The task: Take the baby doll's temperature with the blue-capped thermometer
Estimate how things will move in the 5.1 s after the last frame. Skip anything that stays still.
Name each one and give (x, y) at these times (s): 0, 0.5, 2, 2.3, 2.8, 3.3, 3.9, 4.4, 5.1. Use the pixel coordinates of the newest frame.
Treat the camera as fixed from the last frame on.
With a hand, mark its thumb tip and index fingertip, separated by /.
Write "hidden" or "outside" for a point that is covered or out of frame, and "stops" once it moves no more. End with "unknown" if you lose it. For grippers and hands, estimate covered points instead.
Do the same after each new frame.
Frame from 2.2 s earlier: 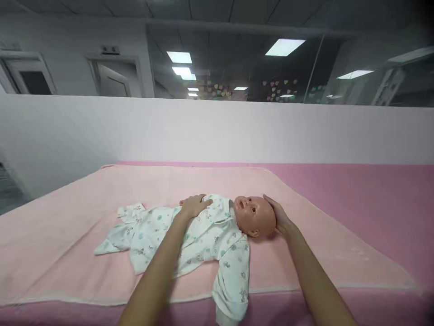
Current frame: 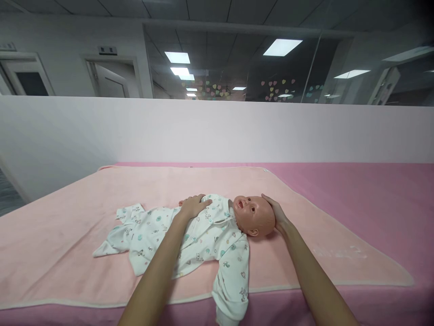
left hand: (211, 201)/(206, 197) (211, 201)/(206, 197) (211, 201)/(206, 197) (211, 201)/(207, 197) (211, 201)/(207, 197) (211, 201)/(207, 197) (211, 201)/(207, 197) (211, 201)/(207, 197) (236, 226)/(233, 214)
right hand: (260, 197)/(251, 201) (271, 192)/(262, 192) (261, 196)/(254, 202) (261, 196)/(253, 200) (261, 196)/(252, 200) (261, 196)/(254, 200) (261, 196)/(253, 201) (260, 196)/(251, 201) (263, 194)/(254, 197)

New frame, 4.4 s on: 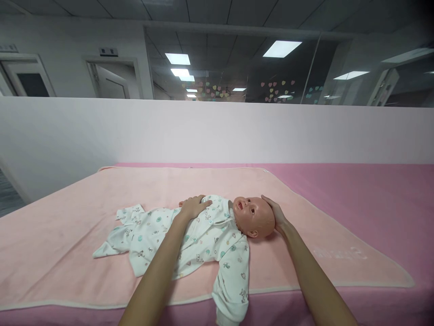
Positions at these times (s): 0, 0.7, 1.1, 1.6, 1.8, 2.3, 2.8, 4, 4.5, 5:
blue-capped thermometer: hidden hidden hidden hidden hidden (264, 232) (278, 253) stops
left hand: (211, 202)/(207, 198) (236, 227)/(234, 215) (217, 197)/(219, 196) (209, 189)/(210, 194) (208, 189)/(210, 193) (223, 203)/(225, 203) (223, 205)/(225, 201) (225, 213)/(228, 211) (224, 216)/(228, 212) (223, 215)/(225, 215)
right hand: (260, 197)/(251, 202) (263, 195)/(254, 198) (263, 196)/(256, 197) (218, 203)/(217, 204) (224, 203)/(221, 206) (289, 244)/(277, 239) (256, 238)/(250, 230) (229, 215)/(225, 210) (229, 215)/(225, 211) (230, 216)/(226, 214)

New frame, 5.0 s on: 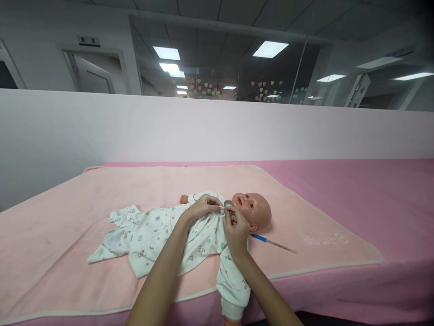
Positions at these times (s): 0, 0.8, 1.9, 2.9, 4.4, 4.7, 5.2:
white patterned baby onesie: (193, 235) (194, 235) (190, 236) (186, 235) (179, 240) stops
left hand: (222, 211)/(224, 211) (221, 210)/(221, 206) (210, 230)/(215, 218) (213, 225)/(211, 223) (207, 230)/(209, 226) (206, 232)/(210, 229) (187, 225)/(191, 240)
right hand: (229, 212)/(225, 211) (226, 211)/(224, 208) (228, 212)/(225, 208) (217, 222)/(210, 216) (216, 222)/(211, 221) stops

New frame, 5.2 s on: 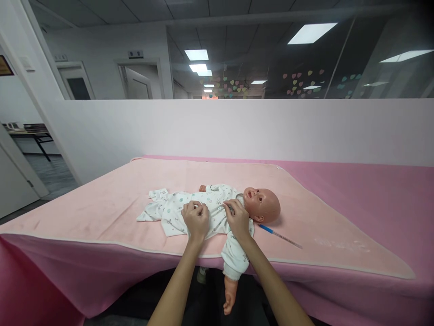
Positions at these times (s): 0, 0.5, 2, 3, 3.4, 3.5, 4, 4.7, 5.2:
left hand: (203, 205)/(205, 216) (221, 208)/(222, 207) (220, 209)/(221, 207) (199, 211)/(204, 208) (199, 210)/(205, 209) (199, 210)/(205, 208) (202, 210)/(209, 208) (206, 215)/(209, 213) (206, 216)/(209, 212)
right hand: (226, 205)/(223, 205) (228, 205)/(224, 205) (227, 206)/(223, 205) (231, 206)/(226, 203) (210, 215)/(208, 214) (211, 216)/(209, 216) (215, 210)/(213, 211) (212, 212)/(210, 213) (211, 213)/(209, 213)

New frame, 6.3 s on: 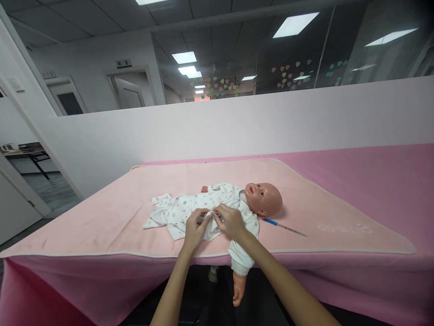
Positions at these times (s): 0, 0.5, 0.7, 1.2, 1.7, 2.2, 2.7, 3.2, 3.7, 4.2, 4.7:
left hand: (210, 215)/(211, 213) (209, 215)/(210, 214) (210, 216)/(211, 215) (197, 214)/(196, 219) (208, 217)/(211, 211) (203, 214)/(203, 214) (210, 216)/(207, 218) (203, 214)/(201, 226) (201, 212)/(197, 218) (205, 213)/(200, 209) (204, 214)/(201, 206)
right hand: (215, 213)/(213, 214) (215, 213)/(213, 213) (215, 212)/(212, 213) (217, 209)/(215, 211) (218, 207)/(217, 208) (221, 204)/(221, 206) stops

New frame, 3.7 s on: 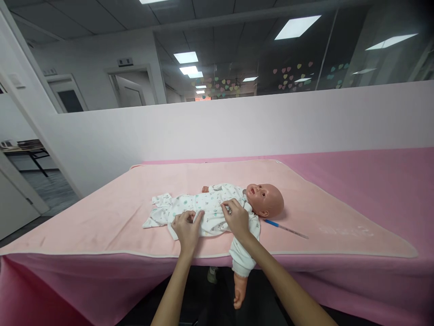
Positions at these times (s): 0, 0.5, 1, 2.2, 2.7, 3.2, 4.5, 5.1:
blue-capped thermometer: (286, 229) (286, 229) (286, 229) (283, 227) (279, 218) (296, 210) (295, 213) (258, 225)
left hand: (202, 212)/(197, 219) (206, 214)/(201, 209) (205, 214)/(202, 206) (196, 212)/(198, 211) (195, 213)/(197, 211) stops
right hand: (224, 205)/(222, 206) (224, 205)/(222, 206) (224, 204)/(222, 206) (291, 221)/(304, 236) (290, 206)/(307, 227) (280, 203)/(296, 222) (275, 205)/(291, 227) (269, 206)/(284, 227)

